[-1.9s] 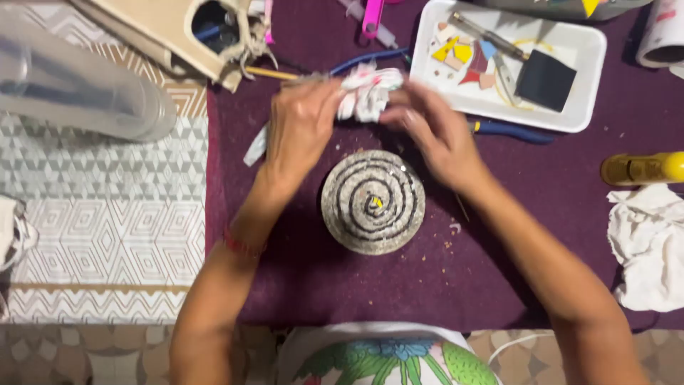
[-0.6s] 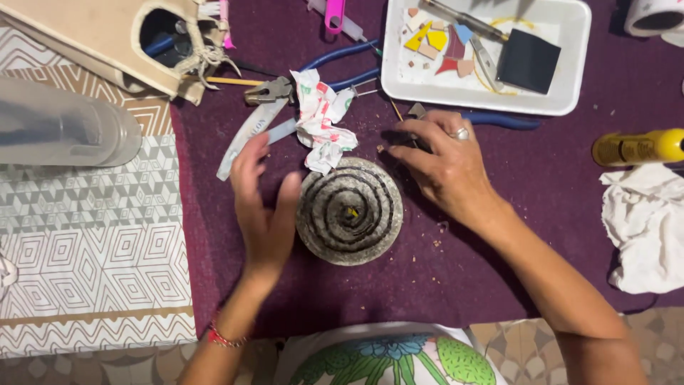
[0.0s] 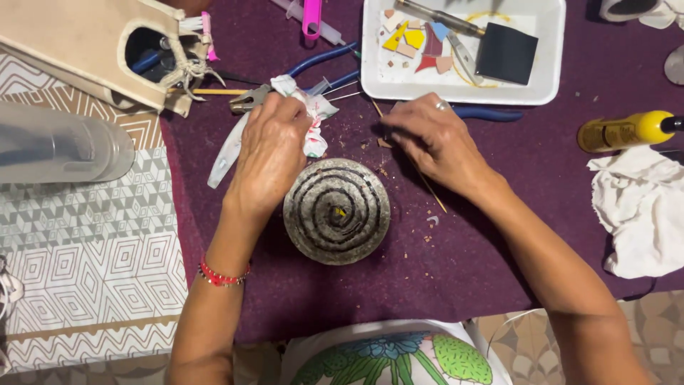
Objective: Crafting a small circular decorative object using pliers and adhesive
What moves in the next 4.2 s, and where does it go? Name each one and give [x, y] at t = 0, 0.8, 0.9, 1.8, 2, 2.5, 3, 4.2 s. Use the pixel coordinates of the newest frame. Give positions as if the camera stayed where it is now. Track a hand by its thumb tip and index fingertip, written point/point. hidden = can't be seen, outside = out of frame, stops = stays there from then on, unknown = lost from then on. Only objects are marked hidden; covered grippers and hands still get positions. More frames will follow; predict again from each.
crumpled white paper towel with red print: [310, 110] [290, 86] stops
tile nippers with blue and yellow handles: [454, 113] [454, 113] [439, 134] [435, 118] [425, 132] [420, 133] [414, 140] [406, 142]
small dark tile piece: hidden hidden hidden [350, 96] [354, 100] [345, 102] [348, 118] [351, 117]
left hand: [301, 134]/[310, 135] [381, 138]/[372, 142] [381, 132]/[375, 130] [354, 110]/[347, 84] [360, 113]/[353, 92] [351, 114]/[345, 88] [340, 125]/[363, 100] [345, 120]/[358, 101]
right hand: [393, 135]/[386, 122] [457, 197]/[469, 109] [455, 199]/[467, 108] [432, 155]/[439, 122] [423, 166]/[430, 120] [424, 166]/[428, 118] [423, 168]/[426, 117] [425, 165]/[422, 127]

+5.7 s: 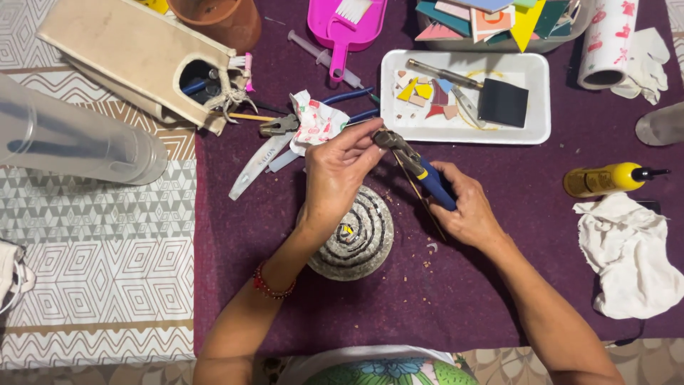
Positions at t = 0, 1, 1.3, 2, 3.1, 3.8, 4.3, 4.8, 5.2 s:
left hand: [381, 149]/[381, 119] [375, 148]/[377, 129] [376, 148]/[378, 127] [376, 150]/[377, 129] [379, 150]/[372, 125] [372, 141]/[373, 126] [370, 139]/[373, 128] [364, 136]/[372, 127] [359, 142]/[370, 128]

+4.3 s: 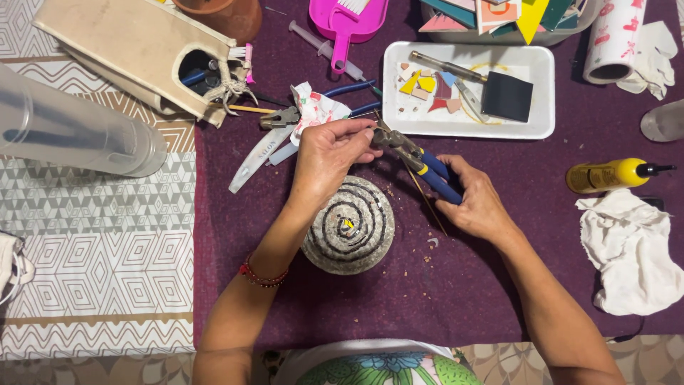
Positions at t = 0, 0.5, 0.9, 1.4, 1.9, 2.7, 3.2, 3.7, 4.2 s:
tile nippers with blue and yellow handles: [420, 161] [423, 160] [424, 160] [423, 160] [424, 160] [423, 161] [427, 160] [434, 149] [439, 149]
small dark tile piece: [374, 130] [372, 132] [375, 128] [379, 130] [381, 130] [381, 130] [382, 129] [376, 145] hidden
right hand: [438, 200]/[431, 165] [439, 200]/[432, 161] [442, 200]/[434, 164] [440, 201]/[432, 162] [435, 198]/[430, 165] [432, 188]/[430, 167] [433, 187]/[437, 176] [435, 184]/[443, 164] [436, 182]/[446, 165]

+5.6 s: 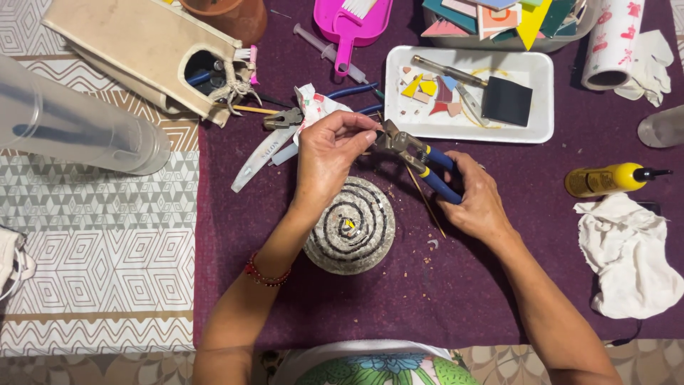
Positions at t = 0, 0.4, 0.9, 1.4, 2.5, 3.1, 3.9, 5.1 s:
left hand: [377, 135]/[374, 121] [374, 136]/[373, 122] [376, 138]/[375, 127] [380, 140]/[381, 132] [381, 139]/[381, 129] [370, 130]/[361, 115] [369, 135]/[374, 115] [373, 143]/[368, 126]
right hand: [439, 197]/[441, 158] [440, 195]/[441, 156] [443, 191]/[443, 160] [439, 192]/[451, 168] [443, 182]/[457, 180] [439, 185]/[451, 170] [433, 187]/[447, 156] [435, 190]/[447, 155]

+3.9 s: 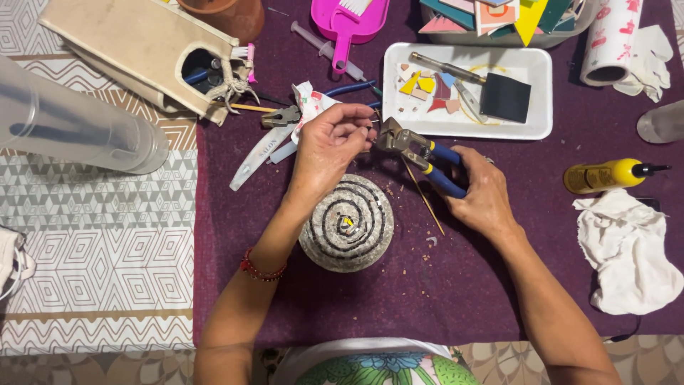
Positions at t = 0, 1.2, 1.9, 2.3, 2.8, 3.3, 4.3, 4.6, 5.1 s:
tile nippers with blue and yellow handles: [429, 158] [425, 160] [429, 156] [429, 156] [448, 141] [451, 140] [470, 130] [462, 136] [446, 147]
small dark tile piece: hidden hidden [372, 134] [376, 134] hidden hidden hidden [416, 102] [403, 113]
left hand: [366, 133]/[371, 113] [371, 141]/[365, 124] [365, 134]/[358, 115] [372, 133]/[364, 116] [400, 106]/[393, 84] [404, 102]/[398, 82] [419, 156]/[411, 154] [402, 106]/[407, 74] [400, 118]/[402, 102]
right hand: [432, 185]/[445, 153] [434, 188]/[445, 153] [437, 189]/[449, 157] [434, 188]/[445, 151] [451, 176]/[465, 141] [454, 172]/[467, 145] [470, 172]/[490, 140] [466, 173]/[484, 143] [452, 180]/[470, 150]

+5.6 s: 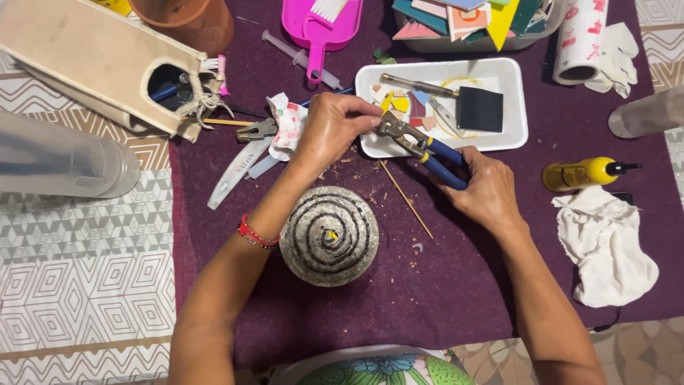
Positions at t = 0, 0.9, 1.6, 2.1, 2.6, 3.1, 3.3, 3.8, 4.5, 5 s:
right hand: [438, 185]/[452, 161] [432, 184]/[451, 145] [437, 182]/[449, 162] [431, 186]/[450, 152] stops

